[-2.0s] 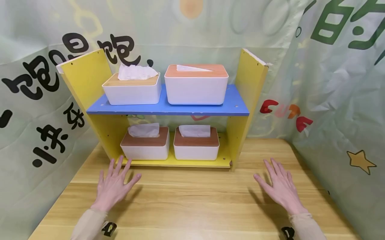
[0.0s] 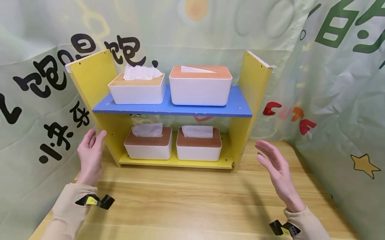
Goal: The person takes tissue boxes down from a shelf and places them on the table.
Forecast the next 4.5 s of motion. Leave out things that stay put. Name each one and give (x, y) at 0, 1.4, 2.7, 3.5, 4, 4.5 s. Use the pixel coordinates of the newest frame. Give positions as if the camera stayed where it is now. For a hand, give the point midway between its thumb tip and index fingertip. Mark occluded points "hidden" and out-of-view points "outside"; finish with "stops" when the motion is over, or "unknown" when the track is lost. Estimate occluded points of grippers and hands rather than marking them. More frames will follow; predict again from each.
left hand: (98, 129) (92, 98) stops
right hand: (263, 149) (244, 116) (227, 82) (220, 74) stops

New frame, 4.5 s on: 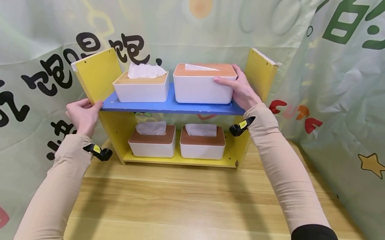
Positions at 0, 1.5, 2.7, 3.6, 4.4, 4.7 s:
large white tissue box with orange wooden lid: (205, 83) (204, 84) (204, 84) (205, 84) (210, 86) (211, 88)
right hand: (222, 70) (223, 70) (222, 71) (223, 73) (230, 74) (232, 75)

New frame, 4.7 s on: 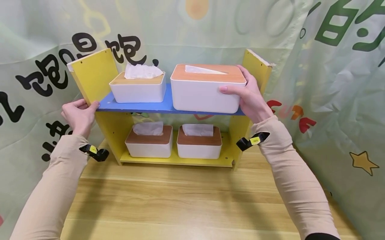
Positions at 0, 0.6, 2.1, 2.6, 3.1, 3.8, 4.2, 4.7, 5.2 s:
large white tissue box with orange wooden lid: (208, 88) (215, 92) (228, 116) (234, 128) (240, 138) (249, 151) (255, 155) (263, 160) (271, 164)
right hand: (228, 76) (239, 79) (253, 105) (258, 118) (264, 131) (272, 146) (278, 151) (286, 157) (295, 161)

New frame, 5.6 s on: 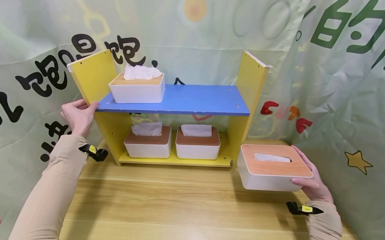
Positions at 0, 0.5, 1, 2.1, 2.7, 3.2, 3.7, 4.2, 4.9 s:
large white tissue box with orange wooden lid: (274, 167) (278, 169) (275, 166) (268, 160) (267, 159) (267, 159) (266, 158) stops
right hand: (297, 164) (299, 166) (295, 160) (285, 153) (285, 155) (286, 157) (285, 157) (285, 152) (283, 148)

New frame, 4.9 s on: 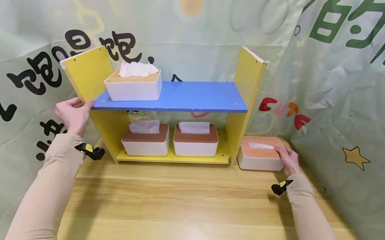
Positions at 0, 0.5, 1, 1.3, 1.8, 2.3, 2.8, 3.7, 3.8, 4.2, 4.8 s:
right hand: (281, 145) (282, 143) (282, 142) (282, 142) (280, 142) (282, 142) (287, 143) (290, 141) (290, 141) (288, 141) (284, 135)

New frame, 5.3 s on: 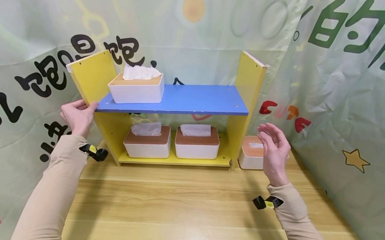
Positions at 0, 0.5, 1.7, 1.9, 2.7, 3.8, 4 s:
right hand: (268, 128) (243, 120) (196, 103) (193, 101) (183, 92) (166, 84) (163, 83)

